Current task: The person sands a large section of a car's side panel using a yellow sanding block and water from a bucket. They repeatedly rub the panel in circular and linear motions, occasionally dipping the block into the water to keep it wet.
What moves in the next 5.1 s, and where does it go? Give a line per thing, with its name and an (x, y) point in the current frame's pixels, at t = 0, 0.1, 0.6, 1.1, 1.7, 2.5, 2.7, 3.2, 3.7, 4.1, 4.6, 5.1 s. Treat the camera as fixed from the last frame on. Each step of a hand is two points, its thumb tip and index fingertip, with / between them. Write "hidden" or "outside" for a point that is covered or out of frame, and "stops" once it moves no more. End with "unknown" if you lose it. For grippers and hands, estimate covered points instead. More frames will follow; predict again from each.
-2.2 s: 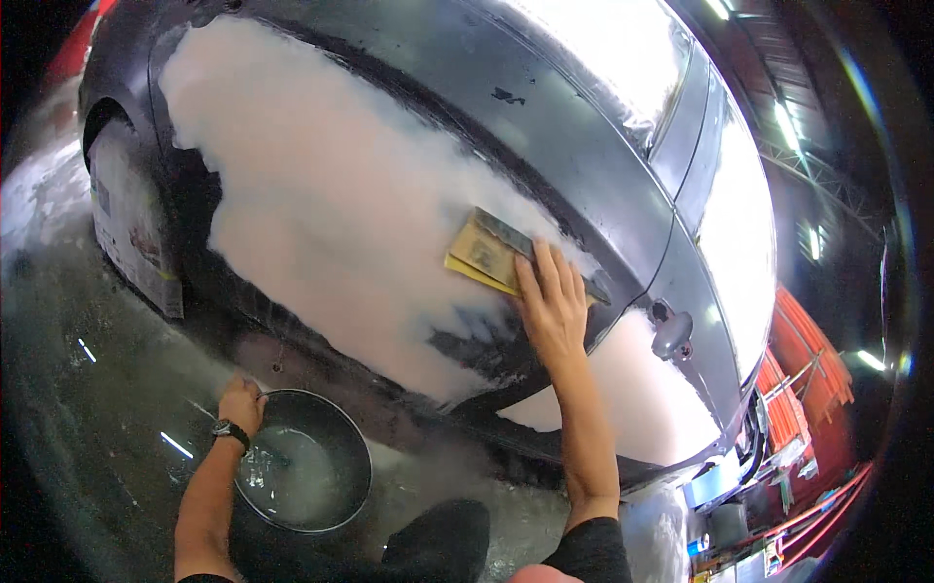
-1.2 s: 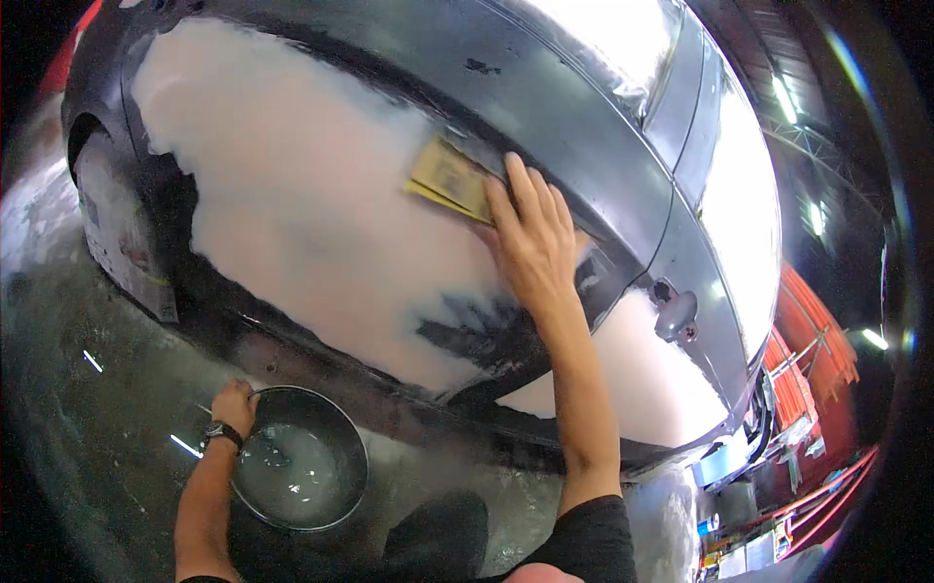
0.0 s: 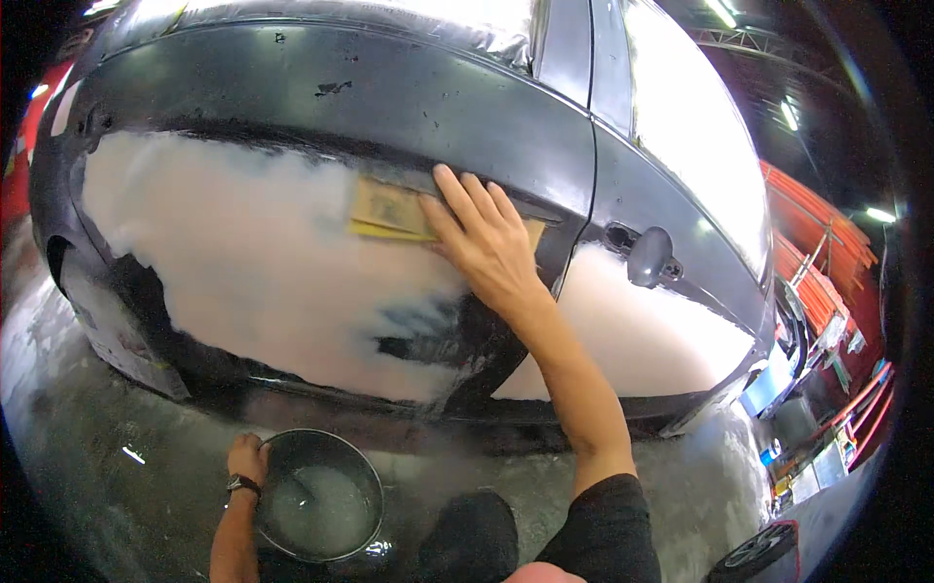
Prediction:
yellow sanding block: (441, 216) (442, 226) (433, 243) (370, 212) (305, 182) (254, 170) (273, 185) (236, 154) (225, 158) (233, 159) (272, 204) (255, 228)
right hand: (456, 243)/(442, 209) (457, 250)/(442, 217) (432, 261)/(415, 227) (380, 228)/(365, 198) (312, 196)/(298, 169) (258, 183)/(252, 161) (267, 191)/(257, 165) (231, 170)/(229, 147) (229, 170)/(221, 144) (237, 173)/(226, 145) (264, 208)/(252, 183) (239, 230)/(227, 201)

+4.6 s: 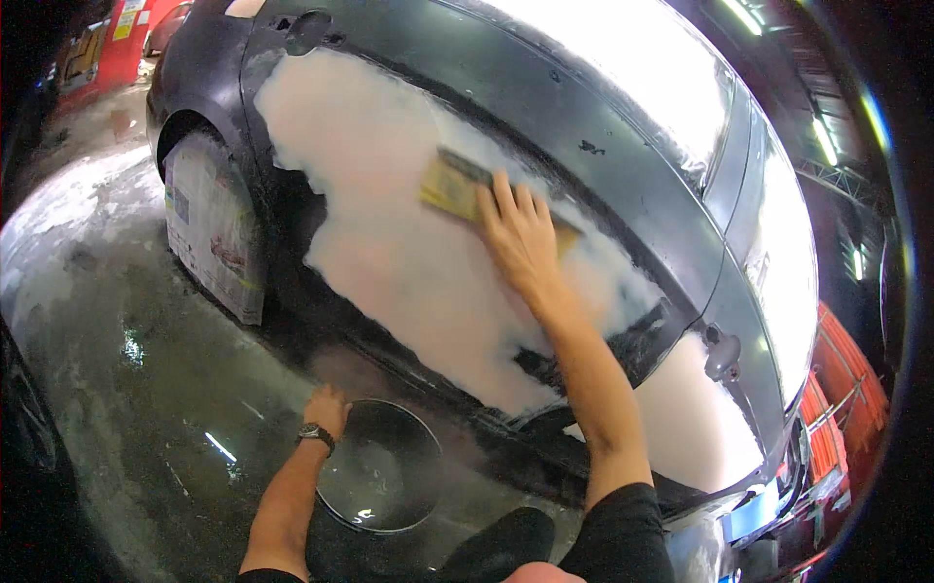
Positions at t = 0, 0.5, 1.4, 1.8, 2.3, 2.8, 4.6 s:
yellow sanding block: (496, 206) (465, 216) (482, 167) (521, 211) (540, 201) (557, 218) (442, 206)
right hand: (486, 205)/(485, 180) (448, 211)/(449, 181) (472, 174)/(471, 150) (514, 214)/(509, 183) (542, 219)/(539, 189) (558, 237)/(555, 207) (424, 191)/(426, 161)

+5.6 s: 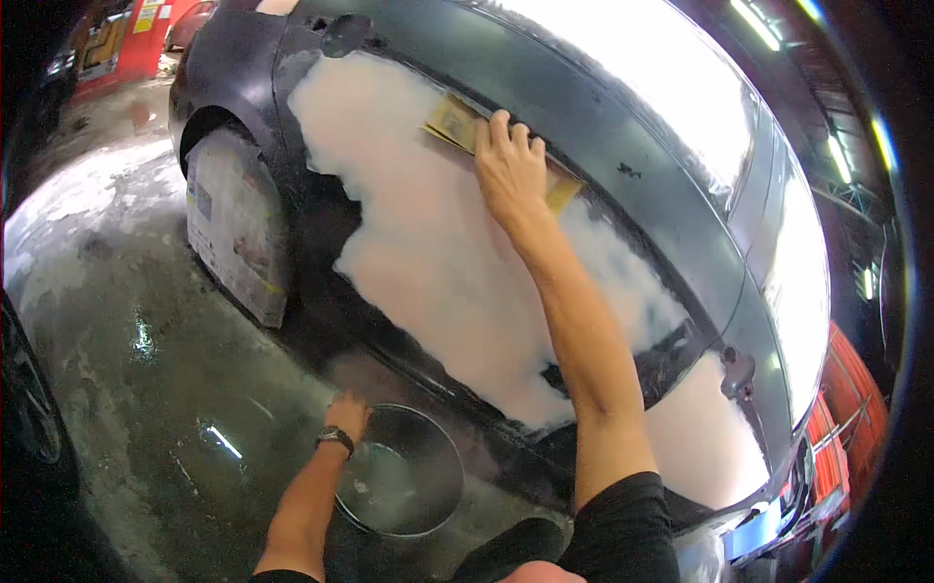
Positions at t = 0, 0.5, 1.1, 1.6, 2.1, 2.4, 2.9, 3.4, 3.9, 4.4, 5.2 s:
yellow sanding block: (499, 152) (536, 199) (591, 257) (569, 386) (544, 550) hidden hidden hidden (573, 522) (598, 368) (596, 296)
pink wet rag: hidden hidden hidden hidden hidden hidden (496, 354) (478, 124) (601, 253) (422, 135) hidden
left hand: (368, 412)/(361, 401) (361, 413)/(357, 404) (362, 410)/(352, 406) (365, 401)/(357, 394) (373, 481)/(373, 471) (350, 496)/(341, 492) (496, 370)/(493, 351) (487, 154)/(493, 122) (594, 298)/(619, 274) (431, 154)/(441, 131) (349, 410)/(335, 407)
right hand: (493, 163)/(492, 133) (540, 212)/(537, 184) (589, 259)/(590, 230) (568, 396)/(567, 371) (535, 564)/(549, 551) outside (480, 580)/(484, 573) (490, 578)/(495, 569) (565, 537)/(577, 523) (598, 396)/(617, 364) (598, 305)/(599, 275)

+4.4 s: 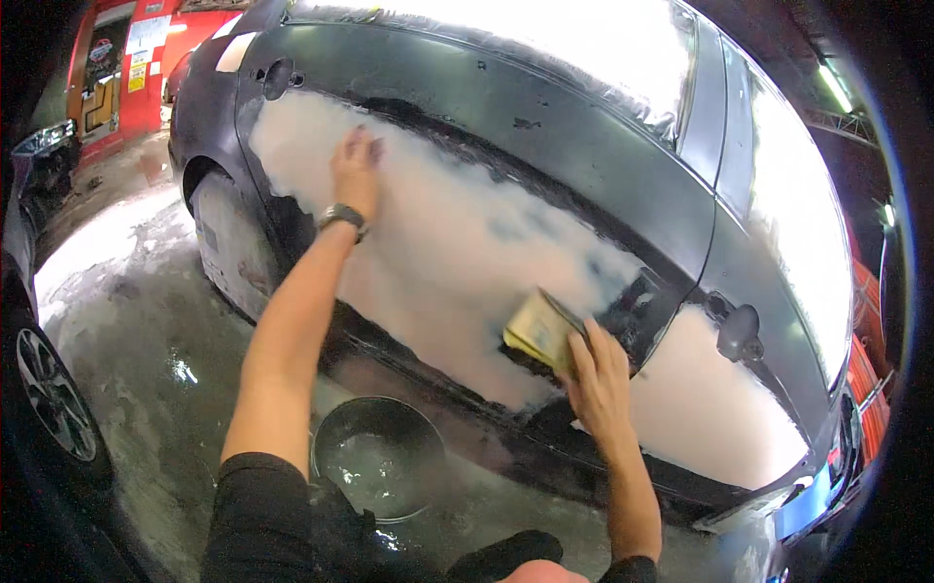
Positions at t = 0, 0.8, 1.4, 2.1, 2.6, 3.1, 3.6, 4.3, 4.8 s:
yellow sanding block: (558, 341) (540, 263) (542, 228) (551, 239) (556, 238) (492, 189) (444, 192) (435, 169) (443, 162)
left hand: (373, 161)/(378, 138) (348, 402)/(338, 400) (351, 405)/(339, 405) (350, 406)/(338, 403) (352, 402)/(339, 401) (353, 403)/(340, 401) (360, 402)/(346, 400) stops
right hand: (566, 373)/(575, 334) (546, 273)/(537, 240) (555, 253)/(550, 217) (557, 260)/(555, 220) (564, 256)/(559, 222) (498, 215)/(492, 185) (441, 192)/(433, 166) (434, 174)/(428, 147) (444, 173)/(433, 142)

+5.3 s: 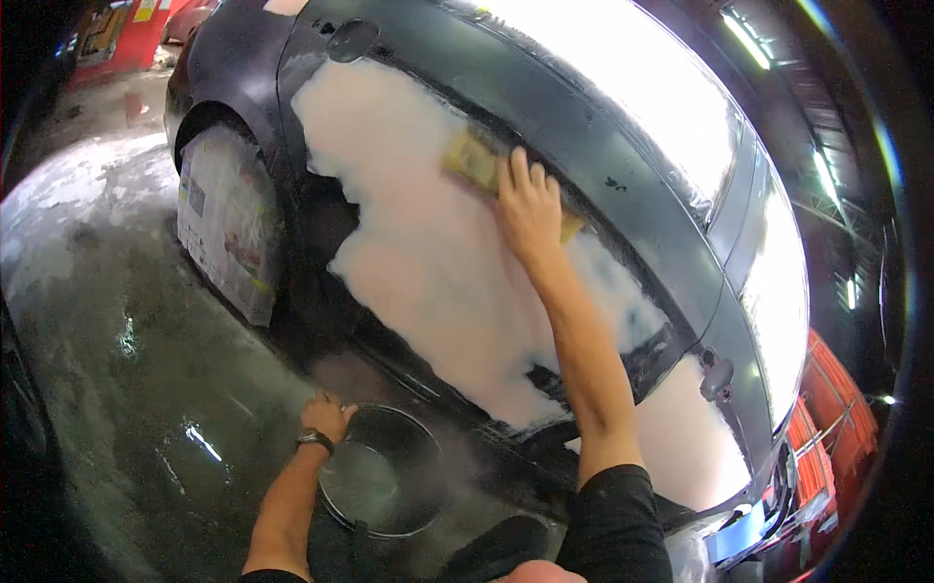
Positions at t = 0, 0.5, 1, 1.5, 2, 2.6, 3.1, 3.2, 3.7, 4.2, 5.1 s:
yellow sanding block: (509, 184) (483, 217) (502, 199) (582, 308) (615, 298) (623, 330) (616, 300) (610, 283) (623, 320) (629, 337) (628, 310)
left hand: (355, 408)/(336, 404) (351, 406)/(334, 405) (351, 407)/(334, 405) (346, 406)/(331, 403) (333, 405)/(320, 403) stops
right hand: (512, 206)/(511, 174) (476, 210)/(478, 181) (490, 194)/(495, 167) (578, 308)/(578, 282) (615, 315)/(620, 287) (621, 337)/(624, 312) (618, 317)/(622, 289) (613, 309)/(616, 280) (623, 330)/(626, 304) (625, 341)/(630, 316) (627, 326)/(629, 298)

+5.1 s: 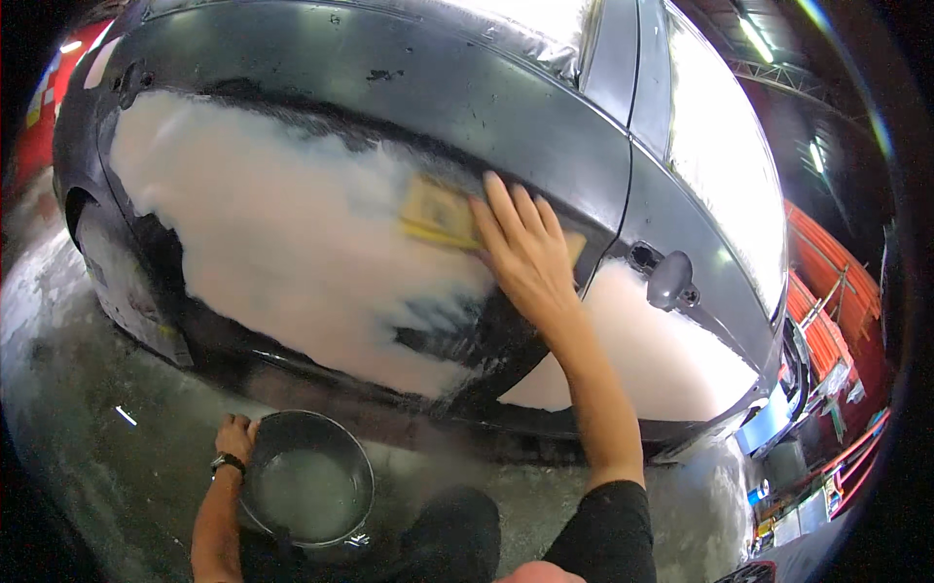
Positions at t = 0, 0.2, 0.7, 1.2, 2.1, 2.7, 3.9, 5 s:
yellow sanding block: (487, 224) (487, 239) (475, 252) (475, 238) (496, 247) (507, 244) (484, 249) (491, 269)
right hand: (495, 246)/(483, 209) (492, 252)/(481, 216) (473, 256)/(467, 223) (473, 255)/(461, 223) (500, 265)/(491, 230) (518, 268)/(511, 231) (483, 259)/(473, 223) (491, 291)/(478, 254)

